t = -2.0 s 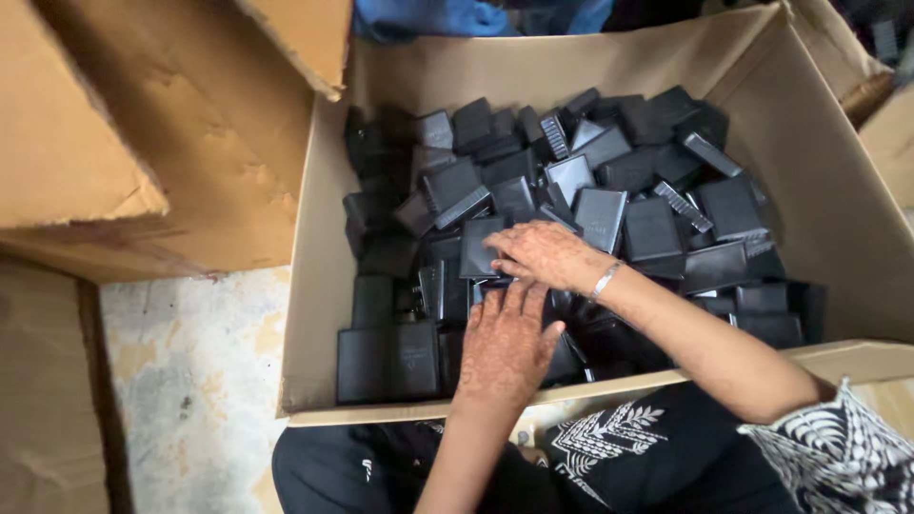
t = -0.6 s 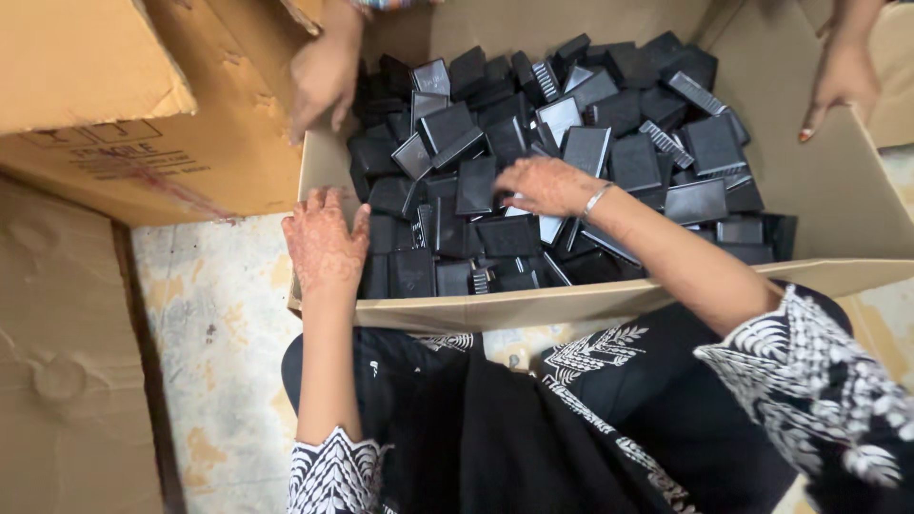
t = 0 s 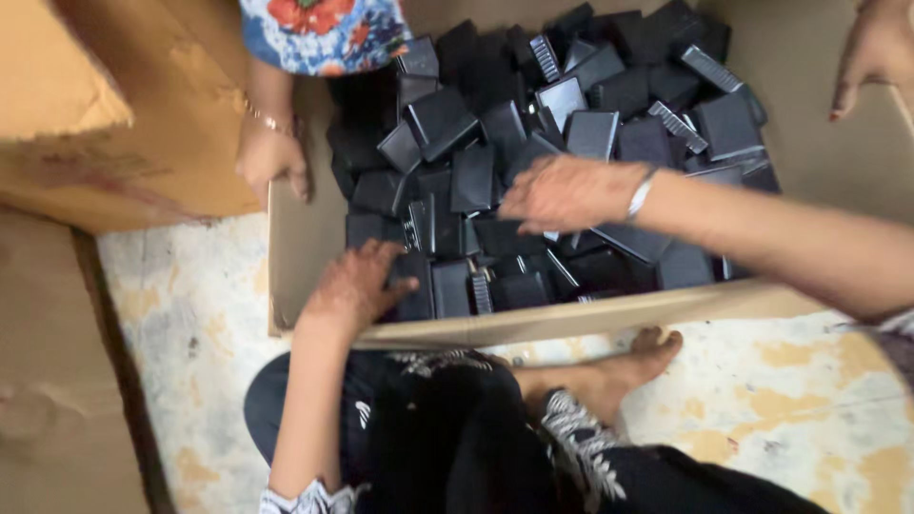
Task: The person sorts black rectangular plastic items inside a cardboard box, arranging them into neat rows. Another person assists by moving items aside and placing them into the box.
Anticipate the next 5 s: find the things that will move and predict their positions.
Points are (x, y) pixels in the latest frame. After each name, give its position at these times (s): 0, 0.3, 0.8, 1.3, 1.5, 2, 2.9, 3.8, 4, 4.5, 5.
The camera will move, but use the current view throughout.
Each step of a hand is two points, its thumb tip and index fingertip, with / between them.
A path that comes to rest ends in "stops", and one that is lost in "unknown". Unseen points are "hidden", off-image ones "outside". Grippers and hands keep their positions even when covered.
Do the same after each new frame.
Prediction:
black plastic case: hidden hidden (447, 195) (447, 211) (449, 254) (480, 277) stops
left hand: (413, 286)/(395, 249) (400, 288)/(384, 254) (331, 296)/(317, 274) (384, 267)/(369, 239) (385, 263)/(371, 235) (407, 261)/(391, 236) (427, 272)/(405, 246) (462, 320)/(460, 290) (470, 336)/(481, 278) (455, 249)/(443, 189) (440, 251)/(427, 189)
right hand: (528, 235)/(514, 214) (467, 283)/(416, 248) (508, 253)/(471, 242) (452, 244)/(463, 214) (447, 264)/(455, 250) (487, 316)/(512, 301) (498, 279)/(444, 249) (495, 337)/(489, 282) (524, 323)/(494, 262) (569, 300)/(527, 280) (444, 319)/(405, 263)

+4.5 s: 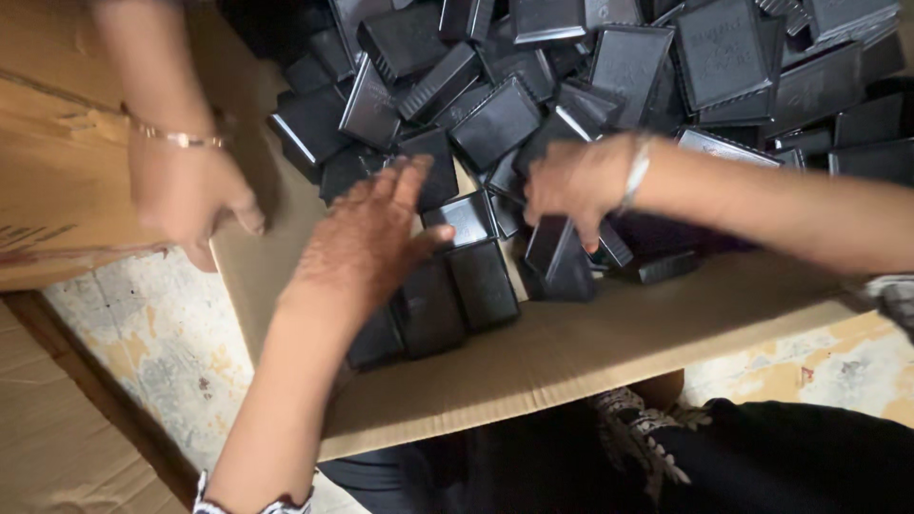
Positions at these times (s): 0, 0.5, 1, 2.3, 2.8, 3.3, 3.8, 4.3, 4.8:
black plastic case: hidden hidden hidden (494, 249) (505, 249) (494, 255) (509, 270) stops
left hand: (450, 233)/(418, 150) (432, 237)/(398, 152) (505, 255)/(496, 225) (461, 231)/(440, 177) (506, 273)/(488, 230) (489, 276)/(473, 243) (491, 267)/(482, 230) (496, 274)/(477, 239) (495, 269)/(476, 236)
right hand: (593, 250)/(539, 227) (451, 306)/(391, 258) (530, 284)/(502, 275) (477, 249)/(468, 201) (522, 269)/(500, 243) (509, 286)/(483, 253) (487, 273)/(466, 223) (526, 242)/(500, 228) (554, 270)/(508, 217)

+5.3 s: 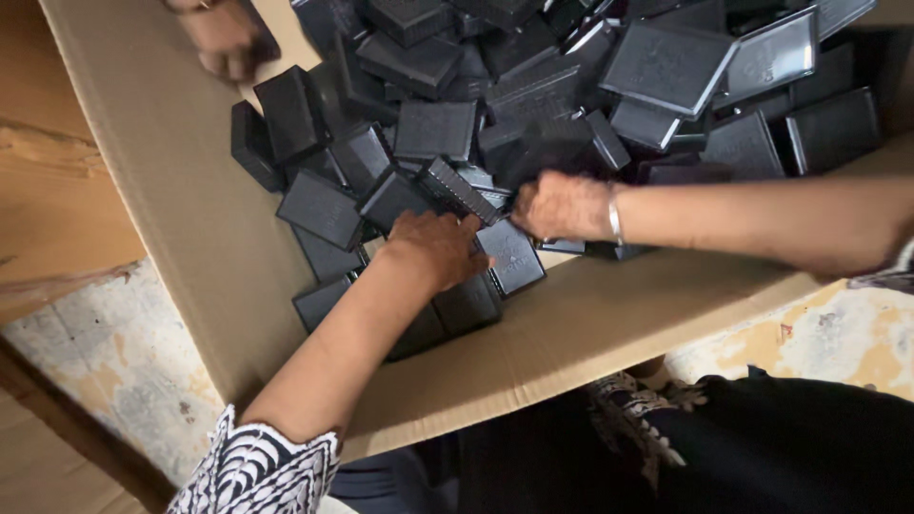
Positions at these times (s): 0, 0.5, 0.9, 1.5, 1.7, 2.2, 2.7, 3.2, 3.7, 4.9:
black plastic case: (536, 171) (518, 254) (517, 254) (513, 257) (513, 257) hidden hidden hidden hidden hidden
black plastic case: hidden hidden hidden (542, 168) (543, 171) (531, 252) (523, 259) (523, 259) hidden hidden
black plastic case: hidden hidden hidden hidden hidden (544, 167) (530, 175) (510, 187) (508, 259) (508, 259)
black plastic case: hidden hidden hidden hidden hidden hidden hidden hidden (530, 109) (511, 133)
left hand: (492, 263)/(467, 233) (496, 261)/(471, 230) (492, 260)/(468, 228) (491, 261)/(465, 232) (494, 258)/(466, 229) (496, 259)/(467, 225) (494, 280)/(465, 231) (452, 217)/(406, 181) (487, 231)/(456, 184) (485, 177)/(415, 58)
right hand: (552, 223)/(535, 203) (530, 238)/(521, 204) (528, 259)/(521, 194) (529, 218)/(539, 194) (526, 162)/(518, 146) (528, 242)/(516, 192) (476, 184)/(494, 139) (528, 203)/(503, 142) (522, 184)/(504, 136) (475, 140)/(487, 2)

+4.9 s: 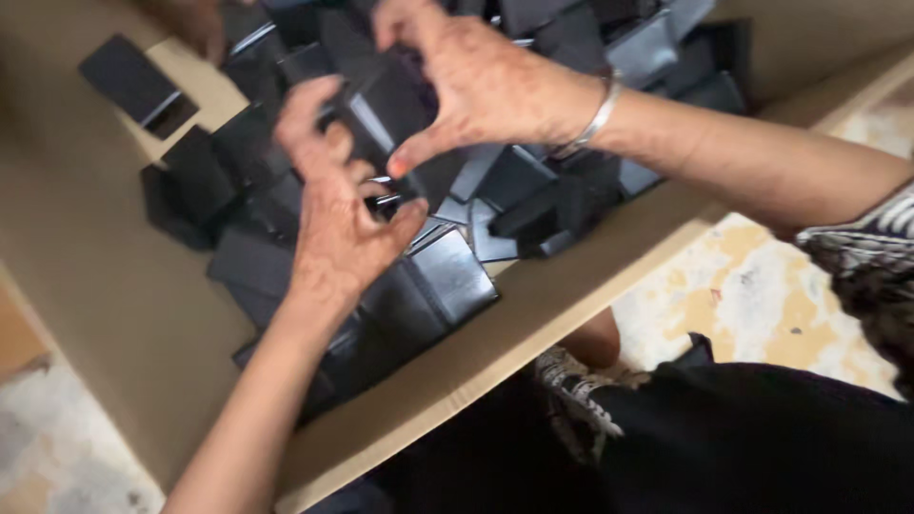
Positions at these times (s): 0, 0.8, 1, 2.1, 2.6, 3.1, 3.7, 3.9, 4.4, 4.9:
black plastic case: (426, 150) (458, 265) (445, 279) stops
black plastic case: (374, 128) (385, 168) (403, 184) (389, 192) (386, 191) (383, 196) (387, 196) (395, 200) (454, 189) (470, 243)
black plastic case: hidden hidden hidden hidden hidden hidden hidden hidden (531, 234) (553, 181)
left hand: (423, 199)/(328, 92) (384, 163)/(330, 113) (404, 181)/(361, 124) (392, 197)/(352, 139) (389, 195)/(347, 134) (384, 202)/(344, 144) (385, 203)/(343, 149) (396, 197)/(353, 142) (460, 197)/(424, 144) (466, 248)/(463, 218)
right hand: (407, 163)/(393, 30) (466, 233)/(460, 240) (460, 251)/(461, 243) (524, 180)/(518, 177) (510, 249)/(464, 204) (475, 261)/(459, 230) (485, 248)/(457, 193) (523, 261)/(494, 225) (538, 220)/(527, 219) (560, 178)/(530, 161)

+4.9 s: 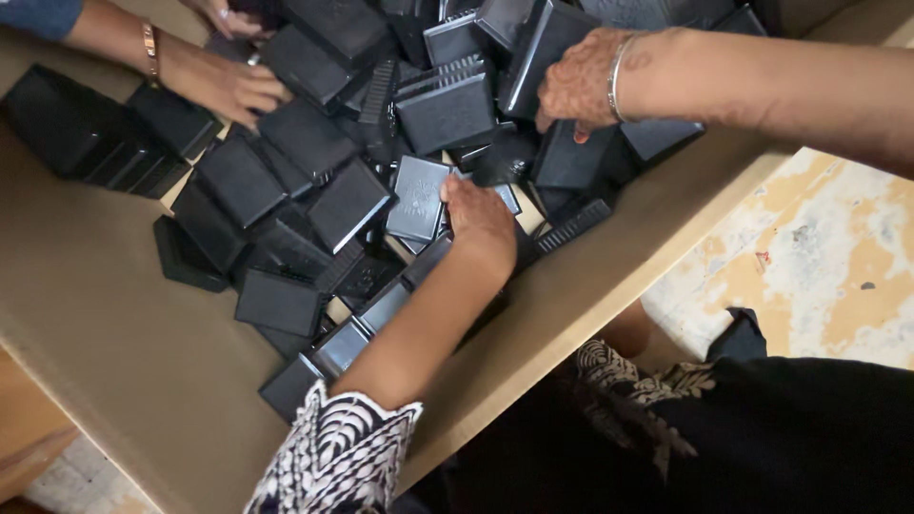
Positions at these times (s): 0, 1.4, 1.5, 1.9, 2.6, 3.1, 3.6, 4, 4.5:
black plastic case: (574, 150) (549, 154) (548, 153) (558, 156) (514, 224) (497, 230) stops
black plastic case: hidden hidden hidden hidden hidden (476, 132) (413, 131) (396, 114) (401, 131)
left hand: (492, 234)/(485, 203) (486, 188)/(487, 190) (485, 191)/(488, 193) (491, 192)/(485, 195) (468, 170)/(453, 161) (468, 164)/(467, 148) (396, 172)/(394, 110) (377, 171)/(355, 107) (378, 182)/(357, 118)
right hand: (582, 144)/(547, 131) (556, 148)/(526, 131) (557, 147)/(521, 130) (553, 156)/(516, 138) (531, 237)/(493, 225) (548, 218)/(513, 202) (513, 220)/(453, 185) (475, 220)/(440, 196) (500, 242)/(488, 209)

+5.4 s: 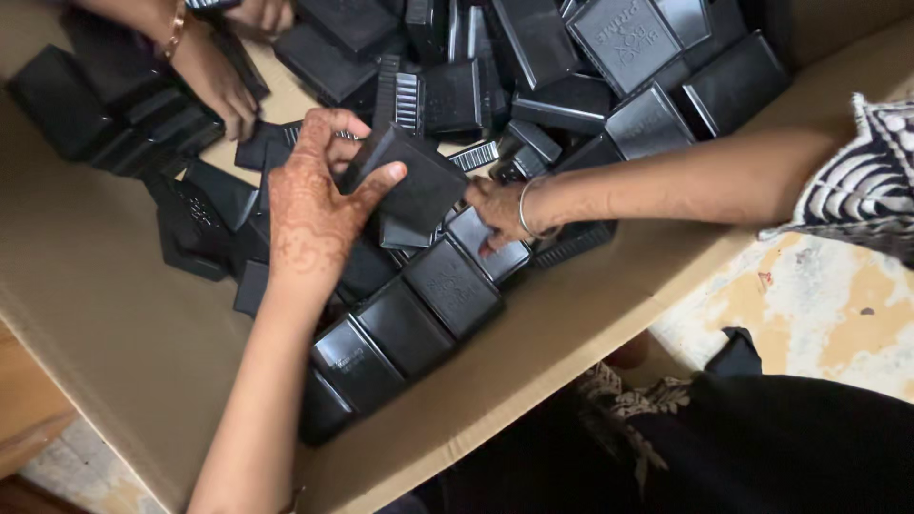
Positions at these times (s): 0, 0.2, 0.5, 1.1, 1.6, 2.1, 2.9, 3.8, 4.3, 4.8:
black plastic case: (410, 181) (429, 187) (481, 204) (508, 254) (514, 243) stops
black plastic case: (574, 243) (574, 243) (549, 248) (570, 196) (582, 195) hidden hidden hidden hidden hidden
black ribbed plastic case: hidden hidden hidden hidden (515, 179) (501, 150) outside outside outside outside
black ribbed plastic case: hidden hidden hidden hidden hidden hidden (588, 186) (611, 156) (585, 168) (570, 179)
left hand: (403, 174)/(363, 132) (421, 184)/(386, 146) (467, 186)/(445, 157) (488, 239)/(480, 215) (418, 164)/(430, 146) (472, 179)/(471, 156) (592, 207)/(553, 175) (562, 178)/(576, 137) (545, 169)/(565, 150) (545, 199)/(535, 159)
right hand: (487, 261)/(473, 198) (493, 267)/(466, 182) (565, 269)/(549, 225) (574, 195)/(542, 178) (482, 187)/(471, 154) (529, 169)/(517, 158) outside outside outside outside

